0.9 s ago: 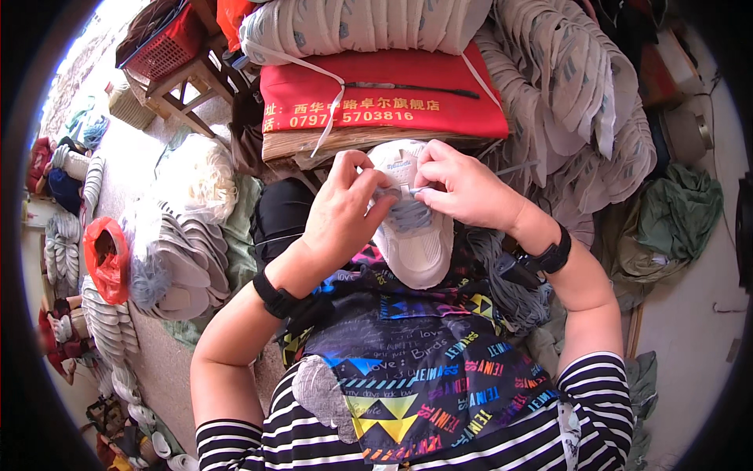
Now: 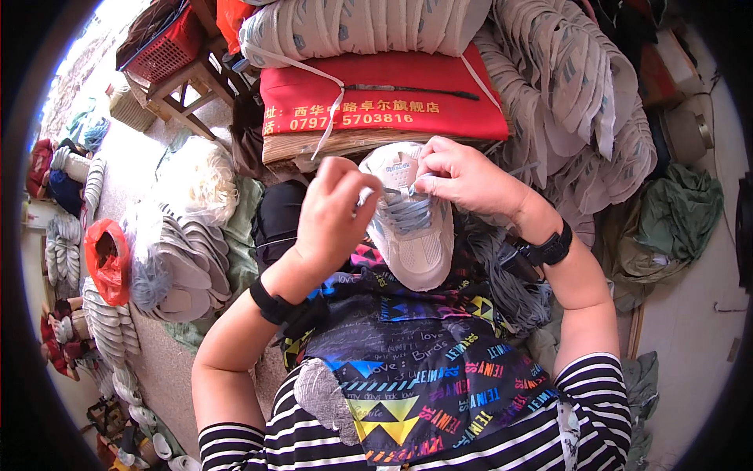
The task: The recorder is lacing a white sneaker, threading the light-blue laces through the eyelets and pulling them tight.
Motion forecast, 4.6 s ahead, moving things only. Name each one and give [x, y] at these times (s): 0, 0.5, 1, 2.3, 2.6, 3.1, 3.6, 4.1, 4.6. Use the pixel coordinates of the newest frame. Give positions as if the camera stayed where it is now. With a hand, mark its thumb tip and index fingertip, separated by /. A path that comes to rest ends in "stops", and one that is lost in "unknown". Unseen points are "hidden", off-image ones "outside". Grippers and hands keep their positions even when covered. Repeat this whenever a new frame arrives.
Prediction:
left hand: [375, 193]/[372, 187] [391, 211]/[386, 201] [397, 215]/[392, 201] [395, 201]/[393, 192] [390, 203]/[384, 198] [363, 186]/[360, 181] [349, 205]/[348, 199] [229, 210]/[233, 210] [190, 219]/[189, 209]
right hand: [420, 185]/[422, 180] [422, 184]/[425, 181] [426, 196]/[432, 188] [441, 187]/[424, 219] [431, 189]/[433, 210] [448, 185]/[462, 183] [442, 191]/[443, 190] [544, 148]/[535, 148] [613, 181]/[613, 173]

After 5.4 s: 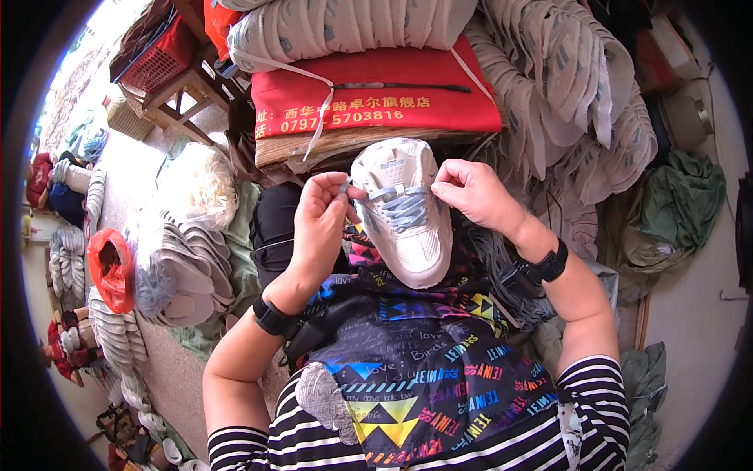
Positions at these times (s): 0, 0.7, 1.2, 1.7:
left hand: [342, 191]/[344, 179] [352, 208]/[357, 199] [359, 207]/[367, 207] [370, 205]/[373, 210]
right hand: [433, 185]/[439, 189] [430, 181]/[420, 167] [439, 187]/[428, 172] [414, 172]/[415, 173]

